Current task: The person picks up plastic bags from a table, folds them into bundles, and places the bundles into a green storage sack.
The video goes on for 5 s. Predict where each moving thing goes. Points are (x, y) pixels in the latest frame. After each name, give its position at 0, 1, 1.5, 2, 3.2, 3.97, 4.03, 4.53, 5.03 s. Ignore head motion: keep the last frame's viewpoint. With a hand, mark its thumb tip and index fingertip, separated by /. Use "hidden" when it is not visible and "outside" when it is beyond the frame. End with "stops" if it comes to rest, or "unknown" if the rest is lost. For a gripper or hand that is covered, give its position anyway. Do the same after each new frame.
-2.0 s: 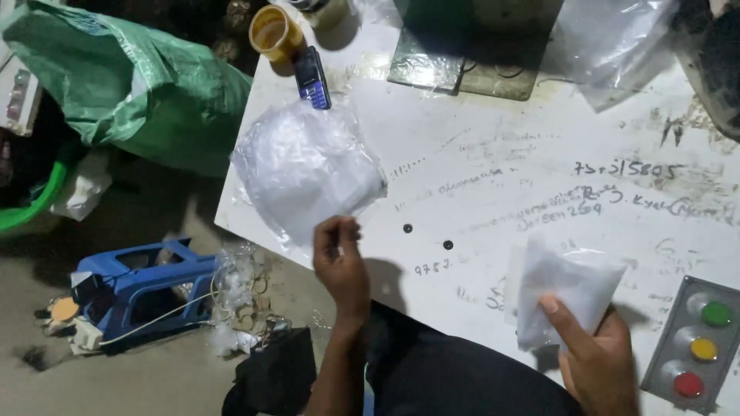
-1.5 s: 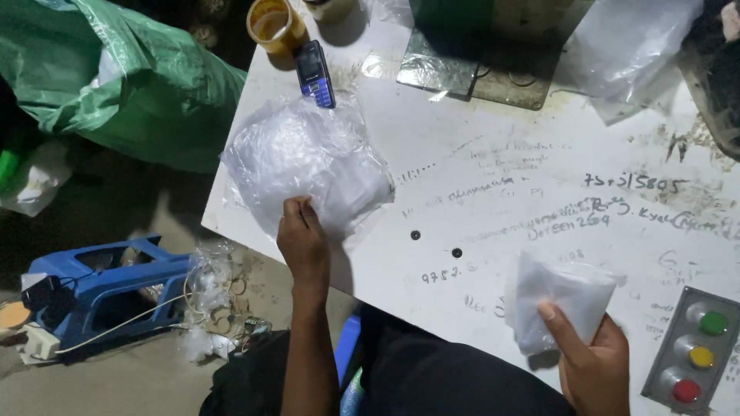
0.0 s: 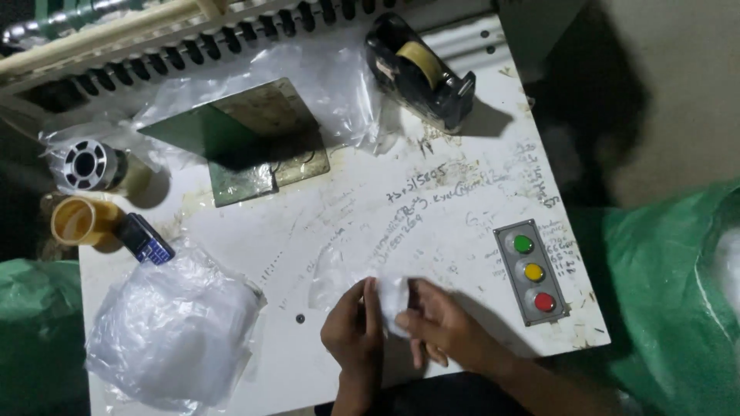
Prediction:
bundle of clear plastic bags: (392, 305) (400, 294) (393, 301) (415, 340) (375, 307) (418, 309) (416, 310) (669, 224) hidden
clear plastic wrapper bag: (345, 277) (400, 283) (392, 294) (415, 337) (375, 307) (418, 309) (416, 310) (669, 224) hidden
left hand: (369, 287)/(369, 283) (386, 294)/(383, 287) (376, 295)/(370, 291) (395, 319)/(382, 314) (400, 334)/(396, 335) (399, 306)/(387, 288) (399, 310)/(387, 287) (390, 320)/(382, 303) (399, 308)/(396, 297)
right hand: (396, 318)/(386, 292) (429, 352)/(411, 330) (432, 371)/(398, 324) (414, 315)/(408, 302) (465, 138)/(478, 144) (417, 302)/(440, 300) (416, 301)/(440, 296) (681, 260)/(695, 259) (714, 270)/(704, 265)

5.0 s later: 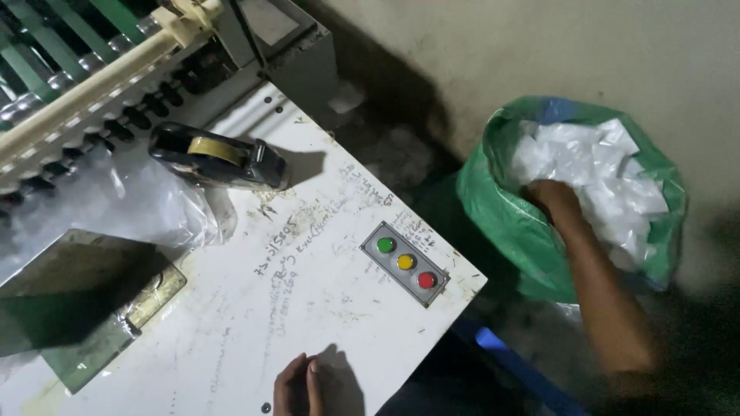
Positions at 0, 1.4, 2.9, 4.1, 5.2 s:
left hand: (312, 374)/(307, 364) outside/(6, 408) outside outside outside
right hand: (530, 193)/(525, 192) (222, 279)/(234, 240) (322, 287)/(314, 270) outside/(277, 412) outside

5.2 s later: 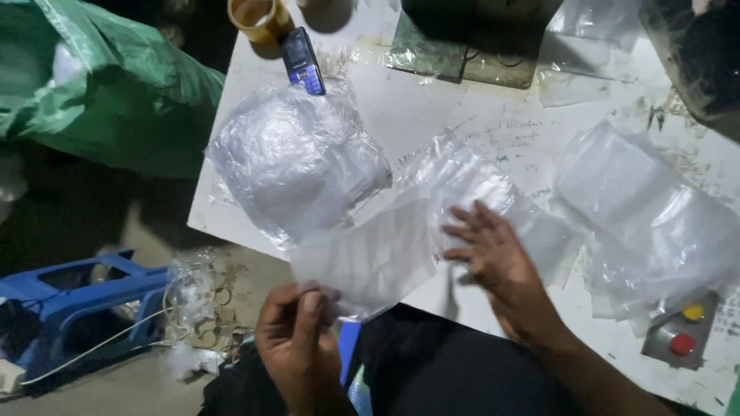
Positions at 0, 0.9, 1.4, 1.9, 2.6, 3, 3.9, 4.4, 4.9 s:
bundle of clear plastic bags: (480, 202) (480, 202) (480, 202) (480, 202) (480, 202) (469, 215) (482, 221) (501, 339) (485, 335)
single clear plastic bag: (368, 260) (485, 250) (478, 255) (483, 257) hidden hidden hidden hidden hidden
left hand: (314, 296)/(316, 291) (419, 252)/(418, 241) (416, 255)/(414, 241) (417, 255)/(411, 239) (431, 225)/(419, 207) (425, 262)/(402, 240) (476, 212)/(445, 203) (465, 350)/(463, 357) (464, 350)/(458, 311)
right hand: (478, 262)/(475, 205) (552, 286)/(539, 283) (549, 279)/(535, 281) (552, 282)/(539, 281) (538, 264)/(552, 241) (491, 209)/(515, 180) (495, 218)/(524, 189) (547, 348)/(534, 316) (513, 318)/(478, 315)

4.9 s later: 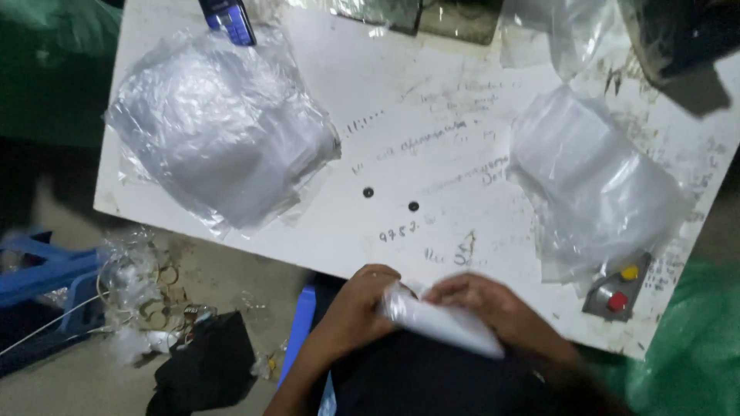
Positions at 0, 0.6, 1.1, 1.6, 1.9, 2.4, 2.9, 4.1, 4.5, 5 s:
bundle of clear plastic bags: (442, 320) (438, 257) (486, 248) (491, 250) (486, 254) (465, 241) (438, 260) (458, 201) (440, 216) (444, 280)
clear plastic wrapper bag: hidden hidden hidden hidden (276, 179) (397, 219) (399, 208) (464, 200) (446, 215) (451, 279)
left hand: (420, 338)/(415, 297) (431, 249)/(434, 248) (250, 184)/(231, 185) (249, 171)/(236, 173) (261, 181)/(261, 182) (403, 214)/(406, 231) (450, 234)/(440, 239) (451, 222)/(449, 194) (434, 214)/(436, 187) (448, 252)/(437, 247)
right hand: (470, 304)/(435, 300) (459, 288)/(447, 244) (478, 253)/(476, 230) (481, 255)/(482, 233) (480, 261)/(482, 240) (466, 253)/(469, 246) (445, 280)/(436, 242) (466, 218)/(478, 208) (442, 271)/(453, 232) (461, 262)/(457, 247)

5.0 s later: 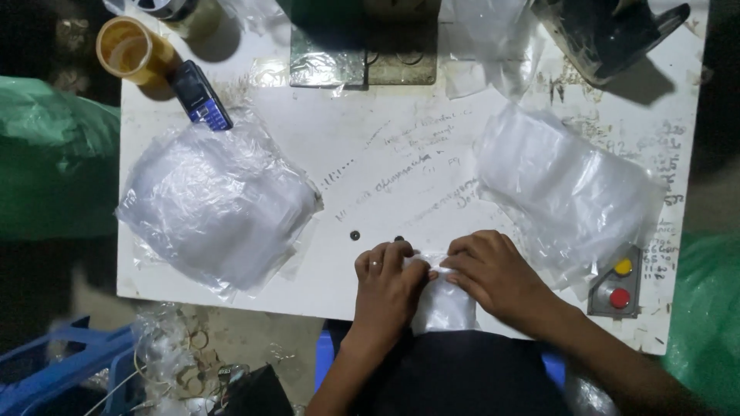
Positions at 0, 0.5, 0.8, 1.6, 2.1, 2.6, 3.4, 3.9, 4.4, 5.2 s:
bundle of clear plastic bags: (442, 298) (442, 303) (416, 267) (447, 268) (526, 303) outside hidden hidden hidden hidden
bundle of clear plastic bags: (567, 191) (567, 191) (567, 191) (567, 191) (567, 191) (567, 191) (535, 204) (534, 327) (493, 334) (473, 340)
clear plastic wrapper bag: (442, 298) (442, 303) (416, 267) (447, 268) (526, 303) outside hidden hidden hidden hidden
left hand: (432, 273)/(422, 270) (436, 283)/(427, 276) (412, 291)/(404, 300) (459, 291)/(458, 295) (514, 276)/(500, 272) (517, 264)/(514, 260) (539, 182)/(471, 133) (517, 301)/(537, 277) (456, 345)/(445, 347) (464, 367)/(462, 325)
right hand: (448, 280)/(442, 266) (453, 277)/(456, 271) (621, 72)/(643, 61) (606, 166)/(604, 190) (522, 283)/(526, 256) outside (549, 202)/(586, 170) (552, 321)/(547, 305) (540, 334)/(536, 326) (528, 410)/(513, 323)

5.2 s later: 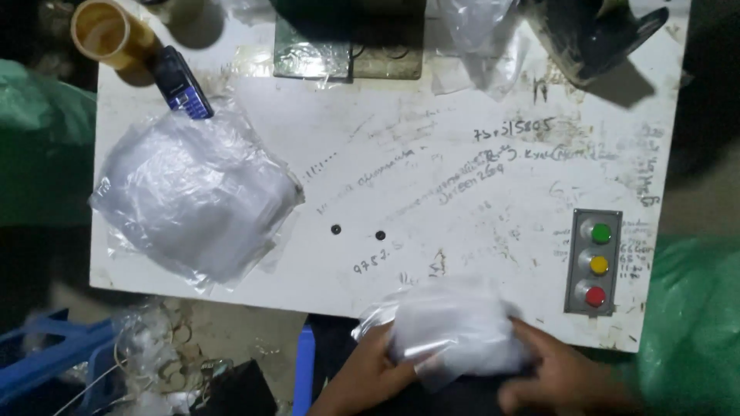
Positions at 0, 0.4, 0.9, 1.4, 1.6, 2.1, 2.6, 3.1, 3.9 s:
bundle of clear plastic bags: (453, 332) (444, 323) (426, 266) (414, 272) (423, 281) (458, 250) (410, 268) (420, 272) (458, 261)
clear plastic wrapper bag: hidden hidden hidden hidden hidden hidden (370, 237) (400, 230) (412, 215)
left hand: (440, 356)/(441, 316) (430, 304)/(439, 302) (420, 270)/(423, 268) (411, 270)/(426, 245) (390, 285)/(384, 229) (198, 245)/(214, 252) (390, 268)/(395, 267) (416, 240)/(414, 246) (446, 231)/(441, 227)
right hand: (504, 401)/(494, 316) (440, 378)/(432, 297) (446, 293)/(445, 263) (418, 295)/(435, 252) (407, 292)/(409, 256) (437, 263)/(450, 228) (406, 295)/(405, 267) (436, 282)/(425, 261) (468, 255)/(468, 223)

